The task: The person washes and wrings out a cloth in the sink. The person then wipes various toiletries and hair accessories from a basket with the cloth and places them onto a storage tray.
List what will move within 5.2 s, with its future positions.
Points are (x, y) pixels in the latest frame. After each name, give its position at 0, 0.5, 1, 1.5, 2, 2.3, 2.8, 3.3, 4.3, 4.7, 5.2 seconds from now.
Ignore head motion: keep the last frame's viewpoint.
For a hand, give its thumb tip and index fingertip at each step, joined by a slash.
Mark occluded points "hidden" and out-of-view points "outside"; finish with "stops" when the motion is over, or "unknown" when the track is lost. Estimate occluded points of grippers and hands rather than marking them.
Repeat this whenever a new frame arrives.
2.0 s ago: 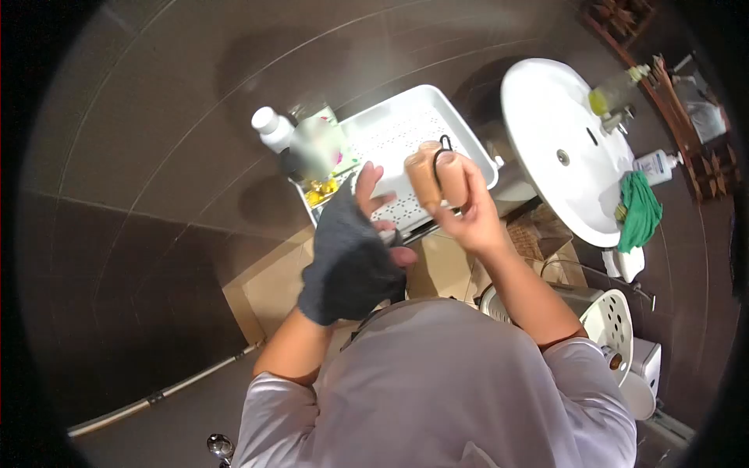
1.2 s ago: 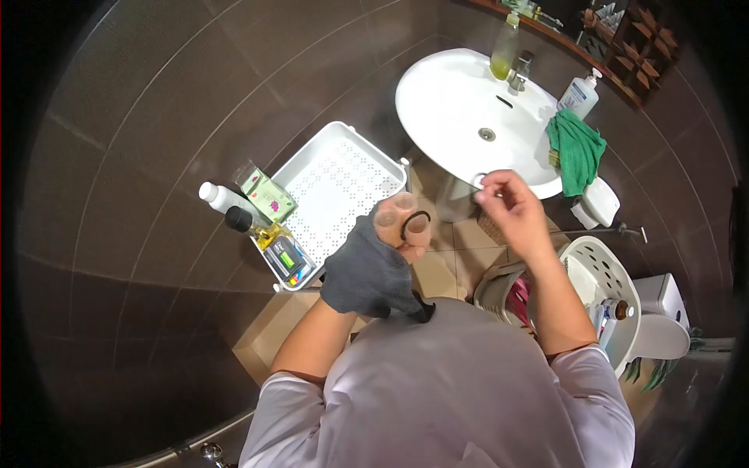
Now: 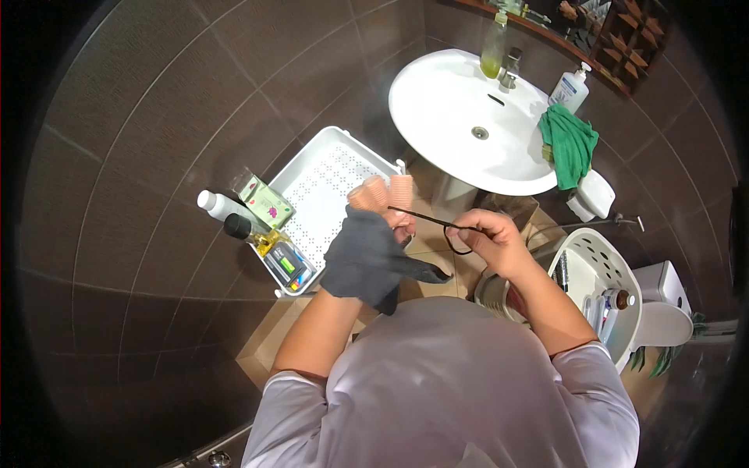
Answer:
dark gray cloth: (367, 260) (381, 270) (437, 267) (502, 273) (509, 267) (491, 262) (460, 253) (429, 249) (423, 258) (419, 259) (412, 256)
bunch of peach hair rollers: (384, 197) (388, 209) (452, 206) (526, 231) (538, 226) (521, 219) (490, 212) (468, 205) (466, 218) (460, 223) (463, 233)
black hair tie: (445, 227) (429, 230) (509, 244) (577, 256) (565, 244) (553, 239) (515, 263) (537, 253) (500, 232) (483, 235) (463, 229)
left hand: (409, 210)/(405, 197) (407, 225)/(410, 210) (468, 209)/(462, 201) (535, 246)/(531, 224) (552, 244)/(551, 219) (533, 238)/(536, 215) (501, 229)/(502, 214) (481, 223)/(487, 206) (487, 245)/(486, 232) (478, 256)/(489, 227) (455, 252)/(461, 235)
right hand: (460, 232)/(448, 223) (435, 241)/(432, 207) (476, 267)/(479, 244) (568, 273)/(577, 259) (556, 257)/(566, 234) (547, 249)/(558, 227) (525, 264)/(513, 262) (533, 238)/(534, 240) (491, 237)/(489, 207) (474, 243)/(471, 213) (475, 251)/(467, 230)

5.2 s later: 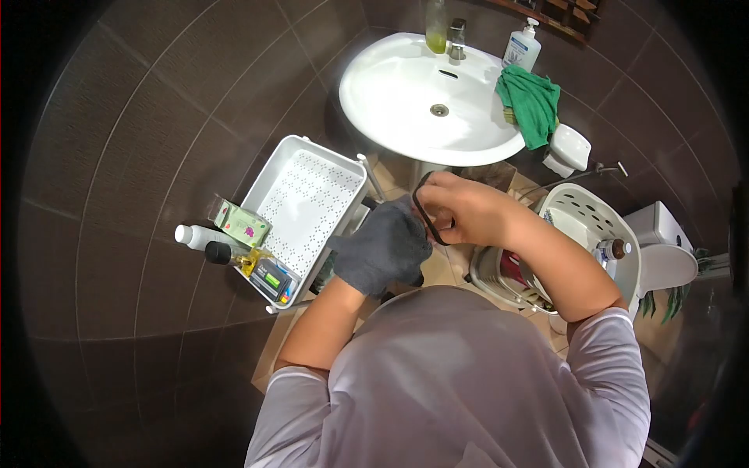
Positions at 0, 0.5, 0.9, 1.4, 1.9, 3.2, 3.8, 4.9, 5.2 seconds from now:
dark gray cloth: (382, 248) (376, 255) (369, 262) (366, 271) (360, 261) (319, 286) (243, 358) (316, 279) (400, 247)
bunch of peach hair rollers: (428, 214) (422, 216) (414, 216) (406, 217) (400, 204) (360, 231) (279, 236) (273, 242) (272, 243)
black hair tie: (426, 211) (423, 220) (419, 231) (402, 241) (392, 221) (362, 238) (274, 240) stops
left hand: (424, 236)/(428, 216) (415, 236)/(405, 186) (410, 238)/(414, 210) (401, 245)/(387, 221) (402, 230)/(383, 204) (367, 268)/(347, 213) (276, 335)/(243, 295) (322, 235)/(322, 204) (433, 213)/(425, 217)
right hand: (443, 230)/(430, 210) (439, 235)/(416, 205) (430, 234)/(410, 202) (428, 249)/(414, 196) (422, 205)/(429, 168) (368, 259)/(341, 207) (270, 241)/(277, 219) (533, 225)/(535, 214) (560, 271)/(569, 261)

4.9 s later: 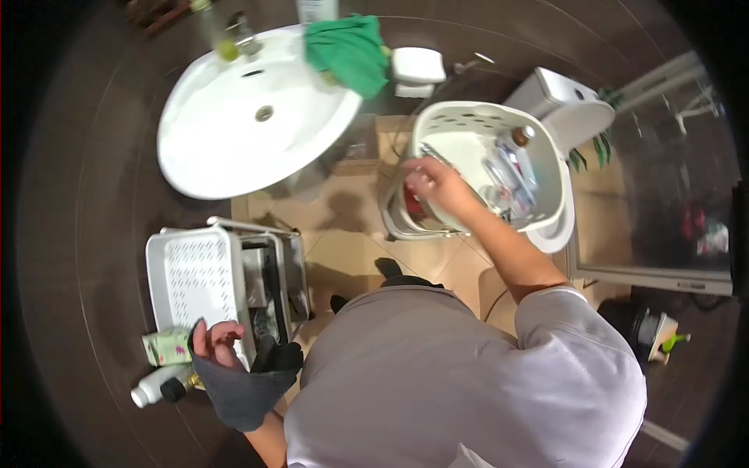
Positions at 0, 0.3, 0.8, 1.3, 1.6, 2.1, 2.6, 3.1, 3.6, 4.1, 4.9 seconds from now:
dark gray cloth: (243, 386) (290, 299) (296, 304) (335, 260) (311, 300) (261, 403) (249, 465) (243, 456) (241, 452) (240, 451) (253, 376)
pair of round hairbrushes: (435, 158) (445, 174) (468, 153) (381, 157) (289, 220) (197, 306) (199, 313) (197, 316) (193, 319) (190, 323) (199, 321)
left hand: (217, 346)/(197, 317) (299, 243)/(295, 249) (328, 304)/(319, 298) (372, 236)/(361, 200) (342, 260)/(320, 220) (224, 378)/(208, 352) (220, 462)/(206, 425) (216, 451)/(204, 418) (214, 448)/(202, 416) (208, 448)/(196, 415) (229, 332)/(219, 319)
right hand: (412, 179)/(408, 165) (470, 193)/(475, 178) (476, 180)/(482, 169) (400, 194)/(399, 185) (340, 262)/(319, 237) (224, 322)/(216, 314) (208, 323)/(211, 318) (206, 316)/(193, 301) (205, 323)/(188, 306) (208, 329)/(185, 320) (520, 134)/(521, 124)

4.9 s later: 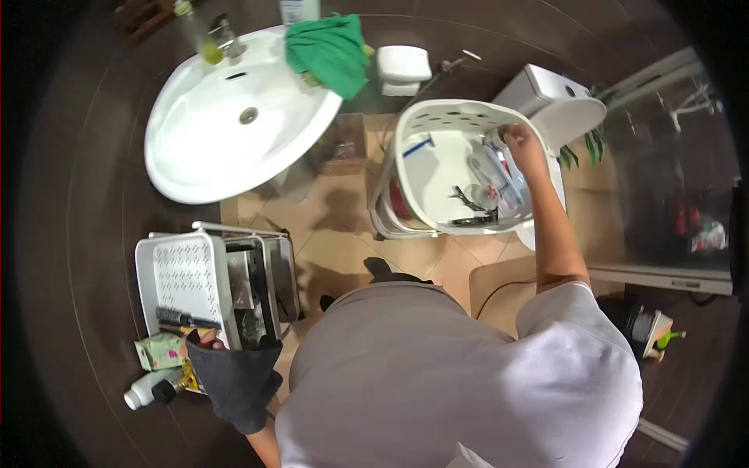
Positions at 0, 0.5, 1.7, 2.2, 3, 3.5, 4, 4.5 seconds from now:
dark gray cloth: (238, 380) (269, 331) (277, 353) (278, 336) (252, 407) (270, 429) stops
black hair clips: (470, 211) (470, 210) (411, 154) (344, 218) (181, 381) (133, 372) (149, 373) (187, 355)
blue disposable razor: (418, 146) (418, 146) hidden (341, 209) (212, 373) (151, 377) (155, 372) (166, 369)
left hand: (213, 337)/(204, 324) (286, 301)/(276, 289) (292, 316)/(267, 311) (283, 302)/(267, 275) (241, 382)/(225, 376) (238, 411)/(228, 402) (240, 411)/(239, 401) (234, 409)/(234, 397)
right hand: (506, 132)/(507, 122) (467, 197)/(464, 190) (422, 152)/(416, 149) (362, 211)/(350, 206) (203, 368)/(185, 359) (141, 380)/(137, 370) (154, 377)/(152, 365) (187, 356)/(183, 344)

